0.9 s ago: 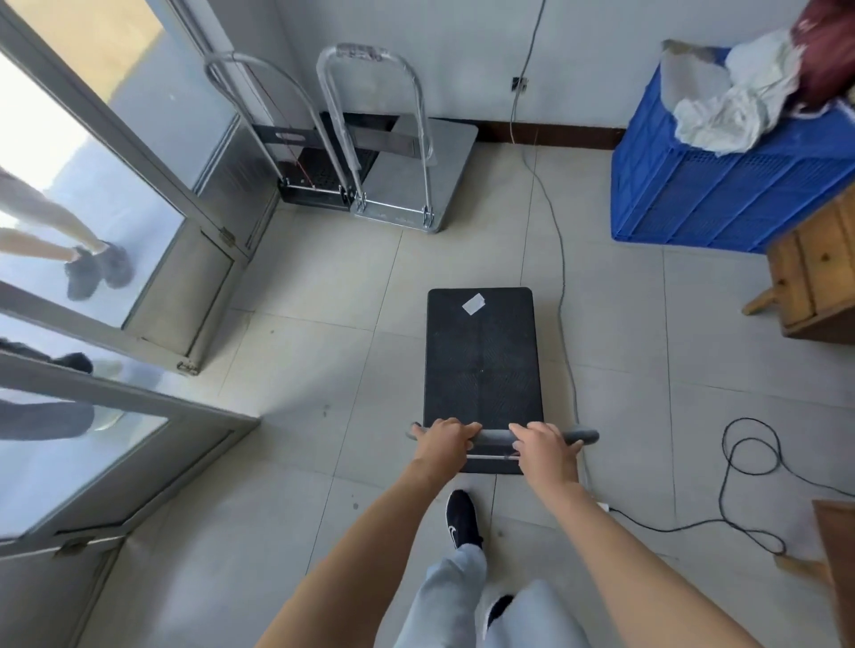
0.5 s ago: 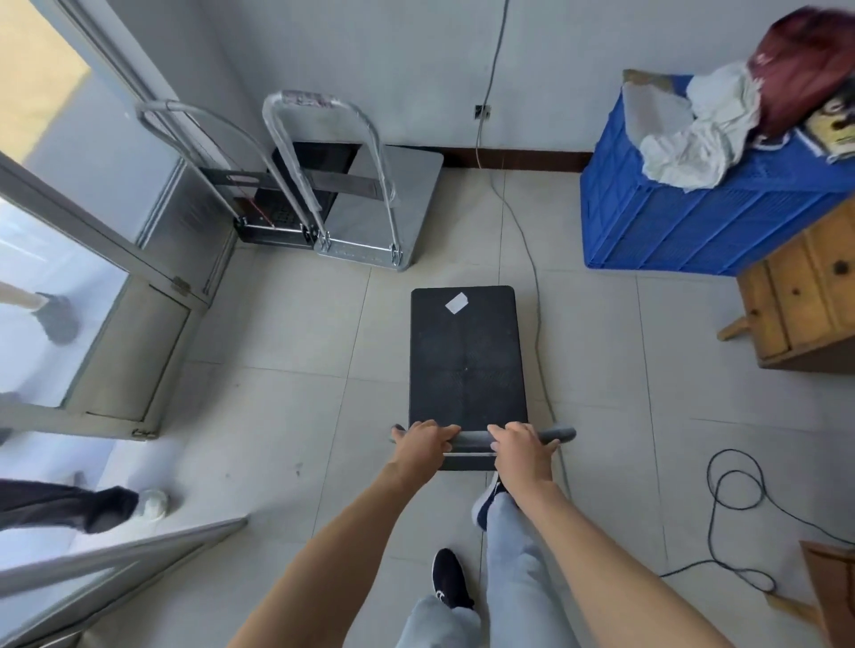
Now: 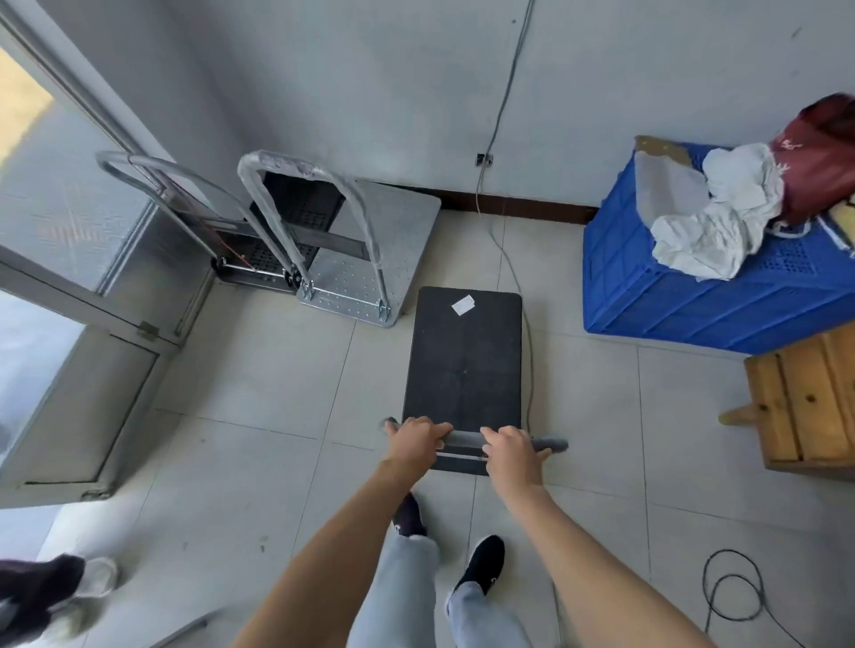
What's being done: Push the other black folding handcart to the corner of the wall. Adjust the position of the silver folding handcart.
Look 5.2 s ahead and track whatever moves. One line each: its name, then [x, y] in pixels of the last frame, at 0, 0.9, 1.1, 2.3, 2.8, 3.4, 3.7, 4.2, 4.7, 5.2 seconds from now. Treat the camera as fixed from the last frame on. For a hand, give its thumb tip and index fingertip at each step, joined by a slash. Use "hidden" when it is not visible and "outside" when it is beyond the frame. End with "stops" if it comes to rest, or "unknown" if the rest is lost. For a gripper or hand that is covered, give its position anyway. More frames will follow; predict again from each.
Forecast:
black folding handcart with white sticker: [465, 374] [474, 278] [480, 263] [483, 252] stops
silver folding handcart: [367, 250] [367, 250] [367, 250] [367, 250] [367, 250] [355, 230] [358, 226] [362, 232] stops
left hand: [424, 439]/[442, 436] [446, 243]/[461, 240] [465, 217]/[476, 216] [449, 178]/[452, 172] [313, 140]/[313, 132] [181, 145]/[183, 138] [164, 145]/[162, 139] [236, 117]/[239, 115] [275, 165]/[277, 167] [270, 165]/[270, 166]
right hand: [490, 450]/[482, 437] [499, 251]/[493, 247] [515, 222]/[508, 218] [500, 182]/[495, 169] [358, 141]/[355, 131] [240, 144]/[239, 132] [220, 142]/[221, 132] [263, 132]/[271, 124] [303, 174]/[315, 173] [299, 178]/[306, 173]

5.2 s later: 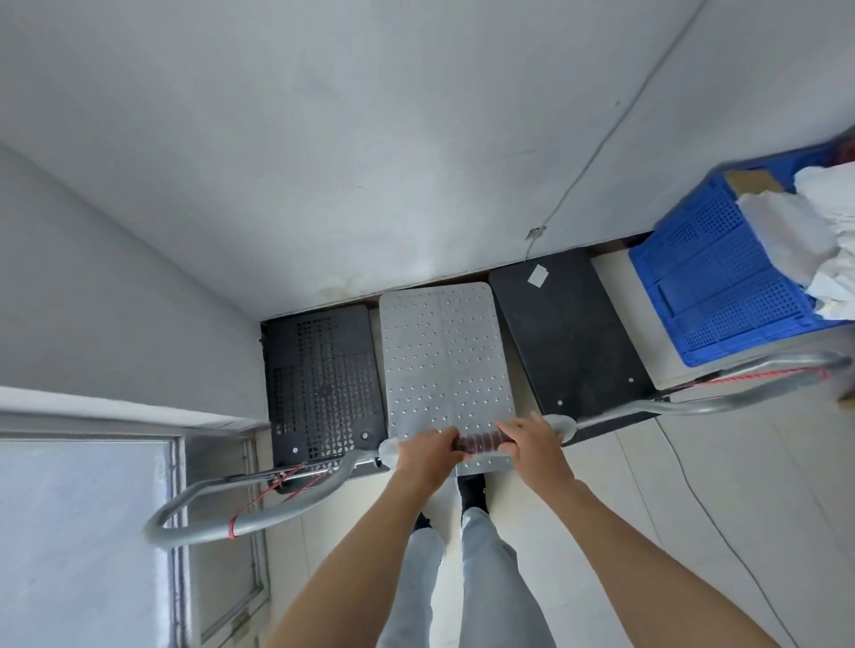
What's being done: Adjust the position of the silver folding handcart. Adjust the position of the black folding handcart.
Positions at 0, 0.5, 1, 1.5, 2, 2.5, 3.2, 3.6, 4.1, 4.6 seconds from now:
black folding handcart with white sticker: [572, 343] [572, 343] [572, 343] [572, 343] [572, 343] [575, 334] [579, 336] [575, 338] [558, 343] [555, 342]
left hand: [462, 450]/[453, 444] [458, 435]/[452, 432] [458, 419]/[452, 411] [679, 384]/[647, 355] [835, 392]/[789, 363] [794, 375]/[751, 384] [800, 387]/[767, 387] [759, 395]/[748, 400] [723, 413]/[711, 414] [716, 395]/[707, 403]
right hand: [507, 446]/[500, 427] [501, 429]/[495, 415] [501, 409]/[495, 394] [702, 391]/[697, 359] [852, 394]/[847, 368] [806, 367]/[789, 346] [815, 379]/[783, 367] [790, 389]/[767, 368] [767, 409]/[745, 387] [757, 393]/[732, 371]

